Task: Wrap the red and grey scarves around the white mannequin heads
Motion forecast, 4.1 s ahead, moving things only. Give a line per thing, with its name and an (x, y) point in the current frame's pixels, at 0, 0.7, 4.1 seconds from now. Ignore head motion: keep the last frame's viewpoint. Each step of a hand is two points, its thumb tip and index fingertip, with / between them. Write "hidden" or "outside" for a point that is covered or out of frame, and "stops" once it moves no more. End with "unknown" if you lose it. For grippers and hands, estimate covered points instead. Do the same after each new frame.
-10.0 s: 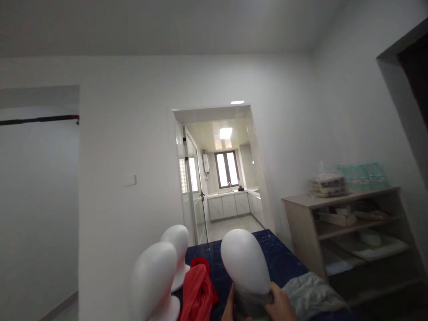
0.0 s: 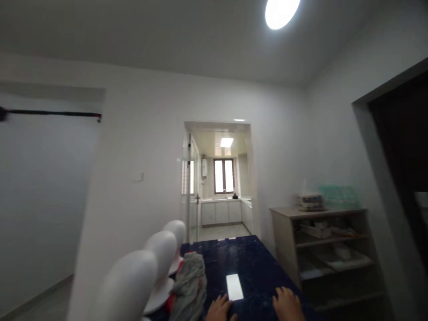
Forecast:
left hand: outside/(232, 304) outside/(232, 305) outside/(127, 305)

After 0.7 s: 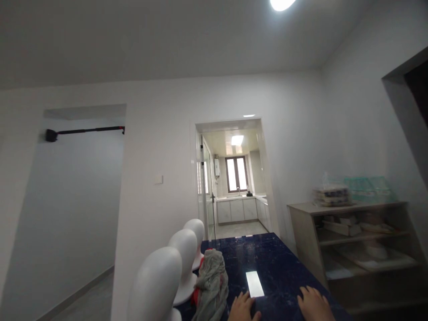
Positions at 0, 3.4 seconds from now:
left hand: (259, 318)/(255, 298) (175, 314)/(160, 292)

